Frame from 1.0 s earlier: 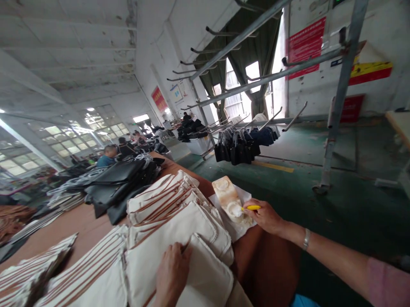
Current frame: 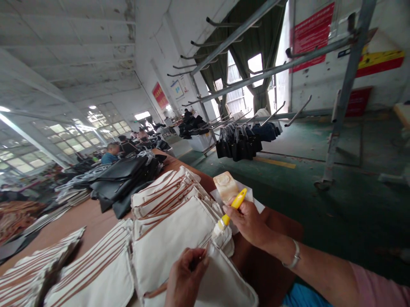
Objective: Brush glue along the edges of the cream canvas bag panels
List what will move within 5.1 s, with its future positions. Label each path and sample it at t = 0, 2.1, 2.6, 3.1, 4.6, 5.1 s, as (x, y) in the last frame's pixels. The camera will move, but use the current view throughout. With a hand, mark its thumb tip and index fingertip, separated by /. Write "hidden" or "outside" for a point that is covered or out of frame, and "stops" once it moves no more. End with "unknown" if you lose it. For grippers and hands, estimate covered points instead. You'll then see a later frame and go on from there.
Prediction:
yellow-handled glue brush: (229, 214) (272, 219) (266, 216) (262, 213) (245, 218) (245, 219)
cream canvas bag panel: (215, 283) outside outside (113, 272) stops
cream canvas bag panel: (168, 241) (168, 241) (168, 241) (168, 241) (226, 278) (230, 282)
left hand: (210, 257)/(208, 258) (161, 287)/(166, 295) (87, 278)/(85, 290) (144, 217)/(146, 215) (222, 252)/(221, 255) unknown
right hand: (222, 210)/(226, 216) (267, 210)/(281, 227) unknown

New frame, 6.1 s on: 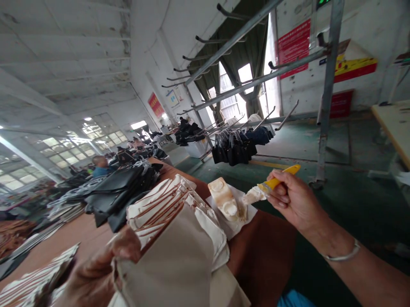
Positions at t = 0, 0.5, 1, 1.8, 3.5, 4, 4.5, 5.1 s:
yellow-handled glue brush: (272, 183) (240, 197) (236, 201) (227, 217) (236, 230) (273, 184) (252, 210) (252, 223)
cream canvas bag panel: (173, 269) (197, 263) (211, 259) (223, 276) hidden hidden (198, 288) (208, 298)
right hand: (272, 174)/(277, 184) (237, 196)/(238, 200) (233, 204)/(232, 207) (222, 211)/(226, 217) (230, 219)/(236, 225) (273, 175)/(280, 184) (253, 199)/(257, 208) (249, 216)/(260, 231)

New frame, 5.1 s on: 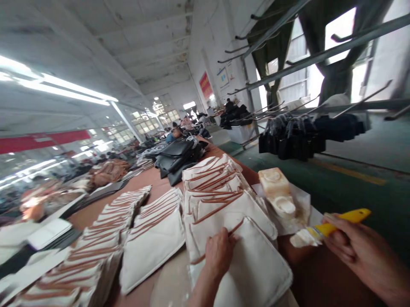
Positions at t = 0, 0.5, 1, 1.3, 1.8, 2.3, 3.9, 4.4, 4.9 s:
yellow-handled glue brush: (328, 229) (319, 222) (311, 217) (316, 221) (328, 208) (302, 205) (369, 223) outside (302, 194)
cream canvas bag panel: (247, 269) (154, 254) (173, 220) stops
cream canvas bag panel: (221, 220) (221, 220) (221, 220) (241, 212) (265, 219) (298, 255) (296, 272) (270, 249) (254, 234)
left hand: (234, 239)/(228, 242) (151, 218)/(146, 228) (174, 204)/(170, 202) (235, 195)/(235, 195) (253, 204)/(251, 207) (272, 230)/(269, 234) (261, 250)/(266, 251) unknown

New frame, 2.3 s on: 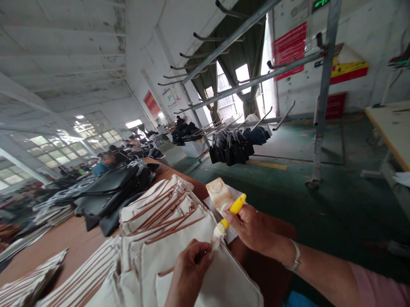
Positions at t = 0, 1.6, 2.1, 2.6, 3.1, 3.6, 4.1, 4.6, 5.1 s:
yellow-handled glue brush: (229, 217) (269, 214) (297, 190) (237, 202) (240, 219) (228, 217) (227, 223) (233, 228) (240, 223)
cream canvas bag panel: (218, 280) (225, 296) (209, 278) (199, 267) (206, 270) (217, 275) (229, 283) (239, 297) outside
left hand: (215, 252)/(215, 257) (211, 280)/(216, 277) unknown
right hand: (224, 213)/(226, 220) (268, 201)/(271, 210) (298, 179)/(300, 189) (234, 201)/(234, 205) (237, 219)/(235, 222) (225, 209)/(229, 216) (221, 215)/(228, 223) (226, 213)/(235, 224) (235, 213)/(249, 226)

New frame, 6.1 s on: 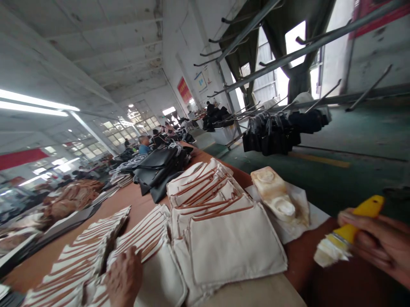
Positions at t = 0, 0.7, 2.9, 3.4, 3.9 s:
yellow-handled glue brush: (349, 231) (376, 224) (375, 242) outside (371, 219)
cream canvas bag panel: (152, 280) hidden outside stops
cream canvas bag panel: (236, 245) (247, 233) outside hidden hidden
left hand: (138, 251)/(136, 254) (252, 208)/(250, 208) (302, 292)/(298, 281) (242, 242)/(241, 232) unknown
right hand: (344, 215)/(368, 244) (374, 206)/(381, 223) (366, 214)/(370, 229) outside (372, 203)/(375, 217)

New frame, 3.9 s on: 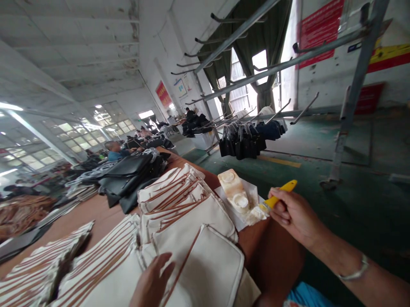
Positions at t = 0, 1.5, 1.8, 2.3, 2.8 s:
yellow-handled glue brush: (272, 201) (237, 215) (244, 209) (251, 223) (259, 239)
cream canvas bag panel: hidden (238, 276) (241, 283) (232, 283) (222, 281)
right hand: (272, 191)/(274, 199) (231, 209)/(235, 217) (240, 204)/(247, 215) (247, 211)/(250, 220) (257, 237)/(259, 245)

